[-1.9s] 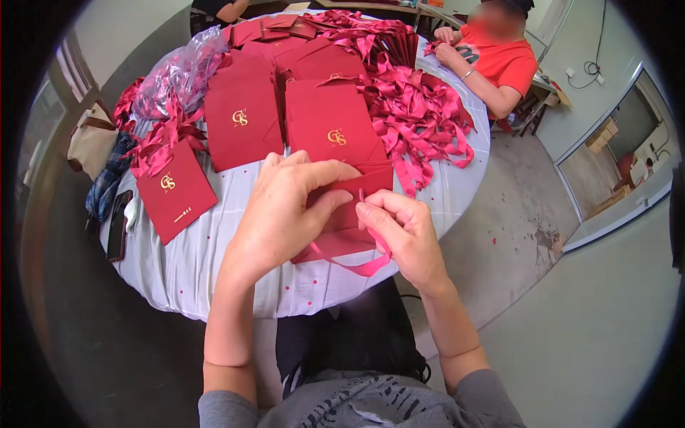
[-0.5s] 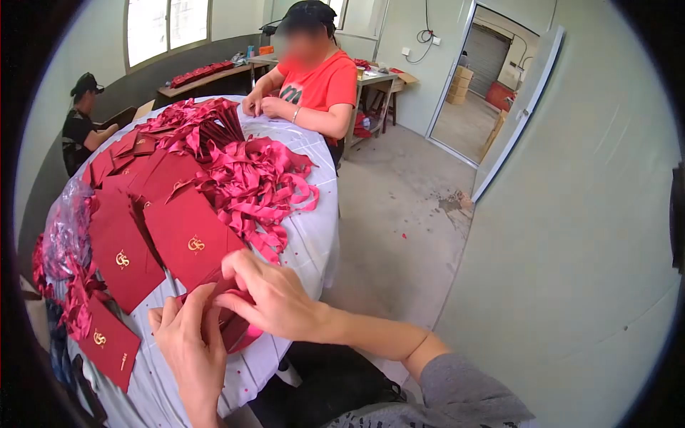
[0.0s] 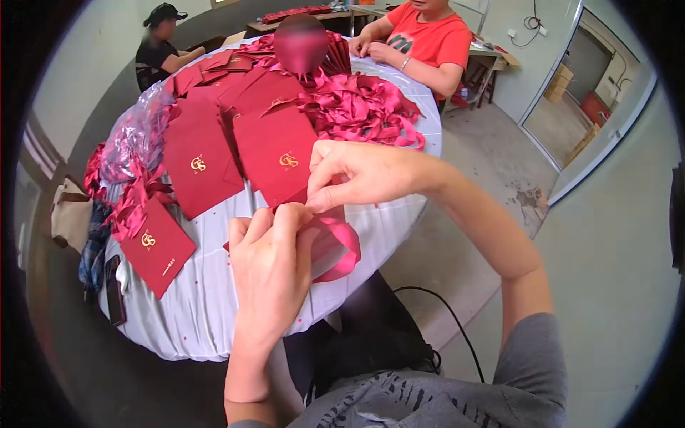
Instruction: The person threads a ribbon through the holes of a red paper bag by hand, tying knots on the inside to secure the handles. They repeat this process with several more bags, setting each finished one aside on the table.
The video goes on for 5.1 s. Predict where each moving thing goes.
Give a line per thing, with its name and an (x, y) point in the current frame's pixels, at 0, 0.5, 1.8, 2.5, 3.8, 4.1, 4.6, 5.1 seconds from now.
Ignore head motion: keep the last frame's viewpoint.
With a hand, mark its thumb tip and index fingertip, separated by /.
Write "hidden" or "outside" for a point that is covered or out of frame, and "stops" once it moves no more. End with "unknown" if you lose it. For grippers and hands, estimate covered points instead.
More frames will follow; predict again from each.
red paper bag with gold logo: (316, 244) (322, 233) (320, 228) (293, 243) (290, 251) (288, 195) (282, 226) (300, 272)
pink satin ribbon: (349, 244) (348, 246) (318, 168) (292, 204) (276, 214) (274, 165) (245, 178) (204, 216)
left hand: (309, 227)/(304, 217) (310, 232)/(311, 223) (313, 232)/(308, 225) (223, 201)/(223, 190) (238, 178)/(237, 197) (256, 202)/(214, 166) (297, 242)/(250, 191) (270, 248)/(264, 222)
right hand: (316, 213)/(319, 212) (316, 212)/(312, 215) (302, 191)/(297, 194) (299, 189)/(293, 188) (284, 181)/(282, 184) (301, 129)/(293, 137) (227, 217)/(221, 207) (214, 222)/(204, 183)

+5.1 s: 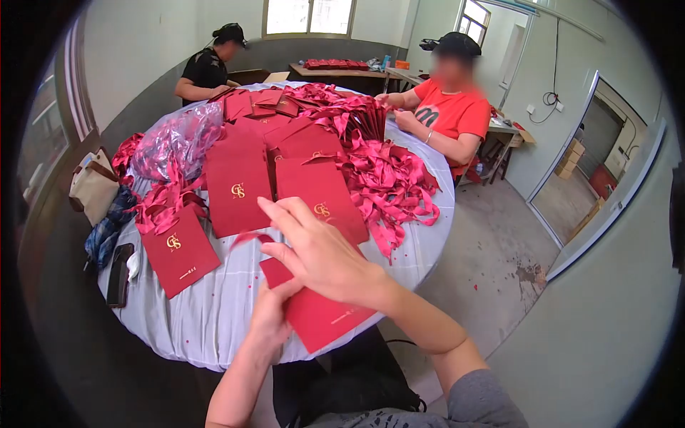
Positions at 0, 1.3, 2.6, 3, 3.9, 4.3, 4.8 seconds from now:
red paper bag with gold logo: (321, 305) (315, 280) (316, 263) (306, 261) (306, 280) stops
pink satin ribbon: (252, 238) (281, 249) (304, 232) (293, 225) (252, 241) (258, 239) (260, 240)
pink satin ribbon: hidden hidden (372, 181) (366, 206) (339, 249) (342, 254) (349, 253)
left hand: (300, 279)/(296, 257) (291, 271)/(295, 253) (283, 258)/(277, 257) (277, 249)/(273, 245) (278, 258)/(274, 257) (282, 259)/(279, 258) (284, 258)/(280, 257)
right hand: (268, 245)/(265, 210) (316, 269)/(319, 254) (368, 160)/(366, 160) (377, 194)/(369, 187) (309, 270)/(301, 263) (313, 274)/(305, 267) (313, 276)/(307, 274)

